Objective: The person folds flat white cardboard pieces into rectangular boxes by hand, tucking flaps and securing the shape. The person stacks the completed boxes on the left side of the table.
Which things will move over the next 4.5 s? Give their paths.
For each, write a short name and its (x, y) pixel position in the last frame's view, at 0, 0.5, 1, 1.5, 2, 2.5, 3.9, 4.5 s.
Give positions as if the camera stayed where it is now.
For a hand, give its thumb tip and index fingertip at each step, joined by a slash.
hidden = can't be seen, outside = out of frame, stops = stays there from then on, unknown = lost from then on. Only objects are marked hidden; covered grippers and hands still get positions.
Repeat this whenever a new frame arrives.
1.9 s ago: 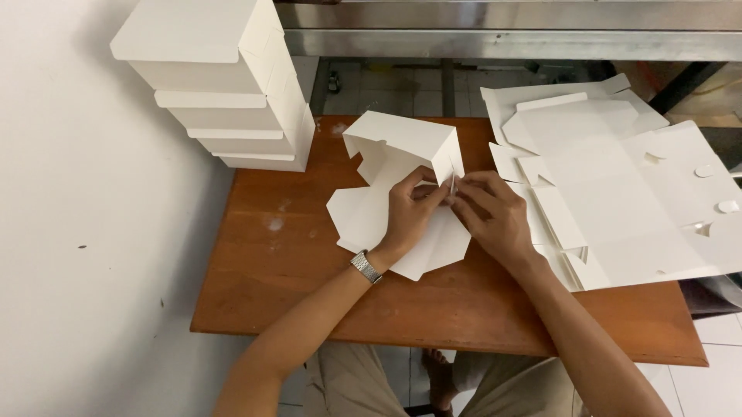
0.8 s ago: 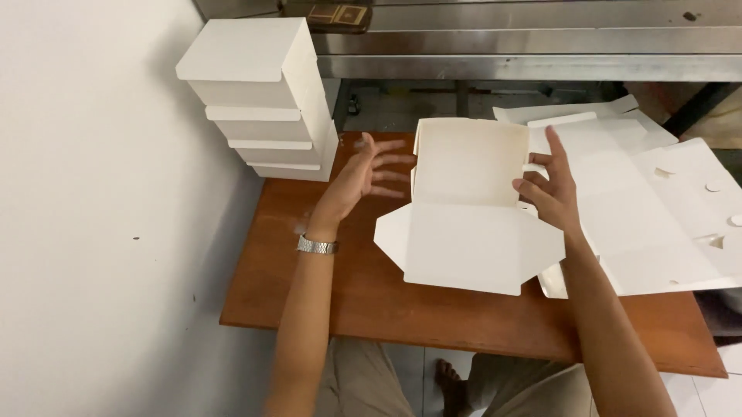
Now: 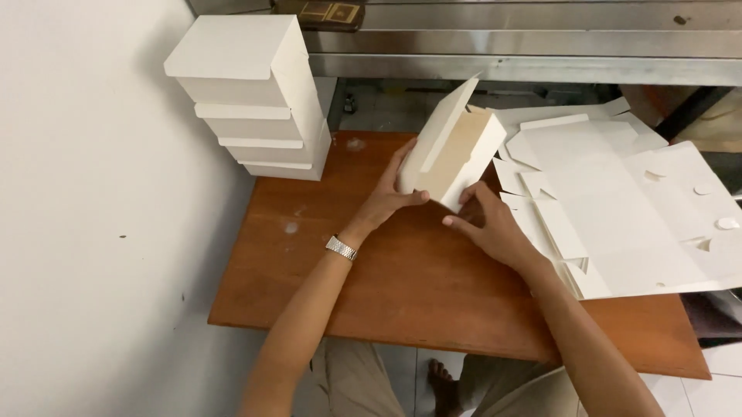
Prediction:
white cardboard box: (452, 151) (442, 180) (441, 189) (441, 190) (451, 204) (433, 195) (434, 210) (430, 188)
left hand: (431, 191)/(416, 139) (405, 161)/(401, 163) (416, 185)/(405, 178) (416, 183)/(404, 182) (429, 195)/(419, 187) (413, 187)/(400, 149) (395, 183)/(397, 168) (388, 175)/(395, 157)
right hand: (442, 222)/(463, 202) (522, 175)/(509, 200) (478, 190)/(485, 181) (523, 163)/(522, 169) (561, 166)/(506, 193) (551, 161)/(542, 185) (493, 192)/(483, 179) (490, 194)/(478, 174)

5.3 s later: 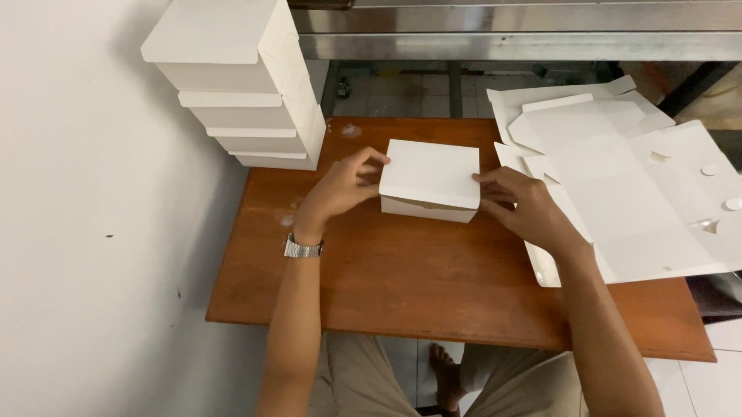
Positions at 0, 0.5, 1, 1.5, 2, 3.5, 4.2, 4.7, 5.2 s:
white cardboard box: (430, 180) (429, 179) (448, 175) (456, 173) (465, 192) (442, 137) (486, 161) (480, 191) (471, 159)
left hand: (393, 191)/(388, 163) (382, 222)/(375, 177) (423, 191)/(399, 165) (420, 151)/(424, 136) (429, 189)/(423, 138) (420, 152)/(400, 139) (464, 213)/(447, 153) (453, 221)/(455, 157) (465, 196)/(438, 147)
right hand: (480, 203)/(474, 182) (478, 227)/(473, 188) (475, 197)/(493, 156) (467, 203)/(510, 137) (488, 195)/(517, 158) (458, 202)/(488, 144) (453, 226)/(459, 156) (522, 169)/(526, 138) (494, 187)/(507, 140)

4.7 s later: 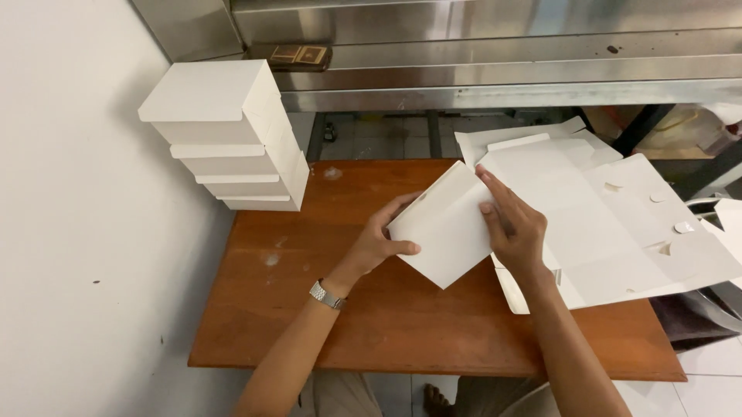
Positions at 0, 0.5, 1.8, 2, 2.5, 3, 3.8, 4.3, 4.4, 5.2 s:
white cardboard box: (446, 224) (435, 195) (397, 181) (403, 185) (411, 180) (409, 190) (431, 196) (436, 203) (442, 215) (434, 179)
left hand: (423, 253)/(423, 193) (433, 229)/(407, 186) (396, 228)/(386, 178) (393, 235)/(389, 184) (399, 224)/(381, 176) (397, 199)/(378, 174) (423, 232)/(406, 181) (422, 236)/(402, 179) (413, 221)/(403, 179) (379, 179)/(401, 185)
right hand: (481, 203)/(481, 175) (457, 219)/(463, 178) (442, 249)/(455, 178) (443, 244)/(463, 178) (446, 234)/(481, 175) (397, 286)/(393, 223) (449, 253)/(468, 195) (481, 233)/(489, 165) (457, 224)/(475, 181) (464, 212)/(512, 168)

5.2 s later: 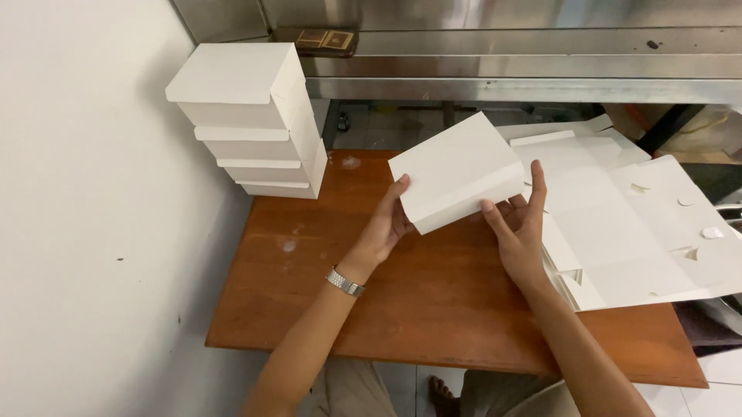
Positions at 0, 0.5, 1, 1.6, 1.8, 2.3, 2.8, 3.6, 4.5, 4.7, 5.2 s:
white cardboard box: (459, 173) (463, 186) (452, 203) (464, 164) (469, 170) (477, 167) (406, 204) (452, 162) (459, 162) (434, 153) (161, 129)
left hand: (405, 170)/(423, 177) (404, 182)/(398, 154) (411, 191)/(418, 172) (444, 221)/(415, 159) (462, 240)/(434, 174) (441, 228)/(418, 176) (343, 161)/(392, 161) (374, 170)/(395, 155) (419, 205)/(393, 164) (384, 189)/(365, 159) (80, 190)/(88, 173)
right hand: (488, 207)/(540, 165) (496, 196)/(521, 163) (482, 204)/(482, 189) (540, 185)/(523, 169) (537, 186)/(532, 165) (538, 200)/(534, 196) (423, 273)/(415, 248) (497, 202)/(490, 190) (495, 203)/(503, 196) (483, 231)/(474, 197) (468, 231)/(460, 209)

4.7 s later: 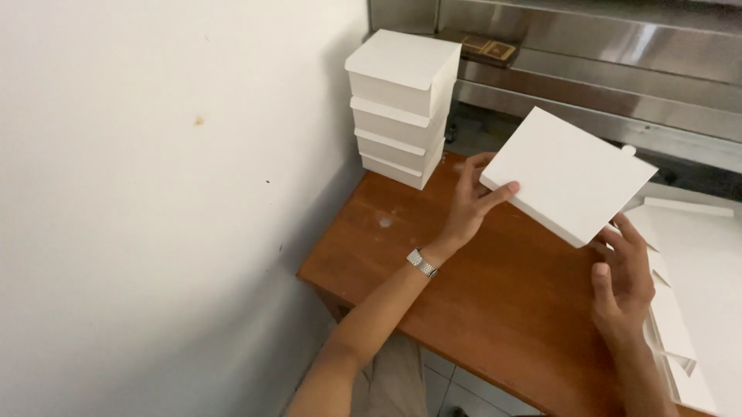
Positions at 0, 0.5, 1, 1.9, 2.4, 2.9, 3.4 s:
white cardboard box: (567, 176) (340, 85) (407, 23) (403, 32) (396, 37) stops
left hand: (512, 190)/(498, 159) (291, 110)/(292, 101) outside/(354, 20) (448, 70)/outside (453, 87)/(394, 29) (544, 263)/(550, 244) (543, 269)/(535, 247)
right hand: (603, 262)/(602, 228) (581, 260)/(578, 237) (565, 259)/(563, 239) (551, 263)/(550, 240) (554, 261)/(555, 241) (659, 351)/(689, 328) outside

